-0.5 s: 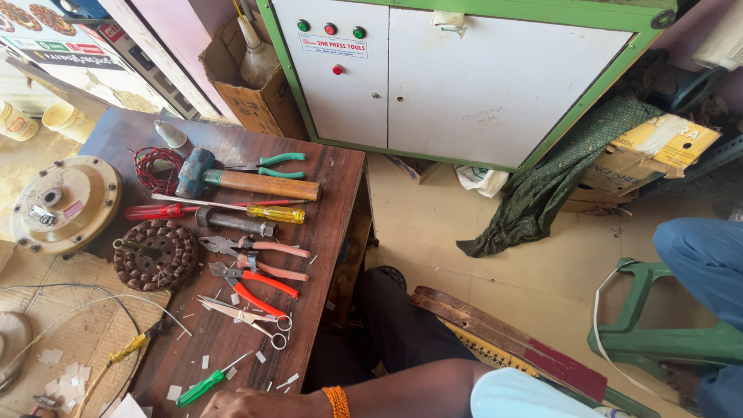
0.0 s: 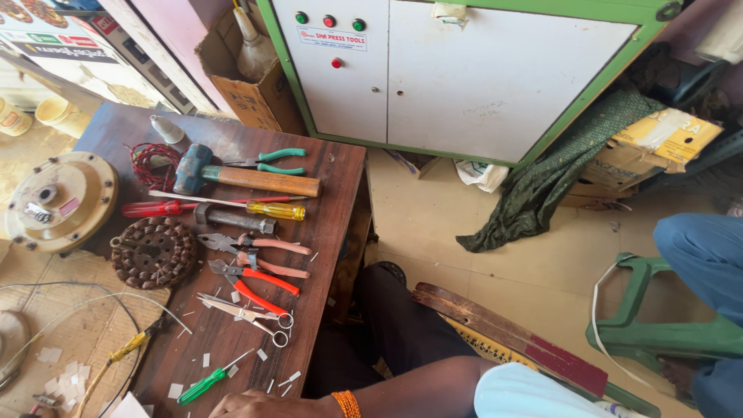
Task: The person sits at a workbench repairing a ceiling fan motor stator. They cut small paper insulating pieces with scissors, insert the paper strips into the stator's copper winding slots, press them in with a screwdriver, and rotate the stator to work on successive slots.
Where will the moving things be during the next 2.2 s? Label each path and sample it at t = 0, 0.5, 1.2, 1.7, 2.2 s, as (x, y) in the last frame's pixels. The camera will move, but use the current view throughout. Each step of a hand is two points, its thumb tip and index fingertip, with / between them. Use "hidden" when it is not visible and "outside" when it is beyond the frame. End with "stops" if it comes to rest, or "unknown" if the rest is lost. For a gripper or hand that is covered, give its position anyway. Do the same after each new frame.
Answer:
right hand: outside outside outside outside outside/(260, 417)

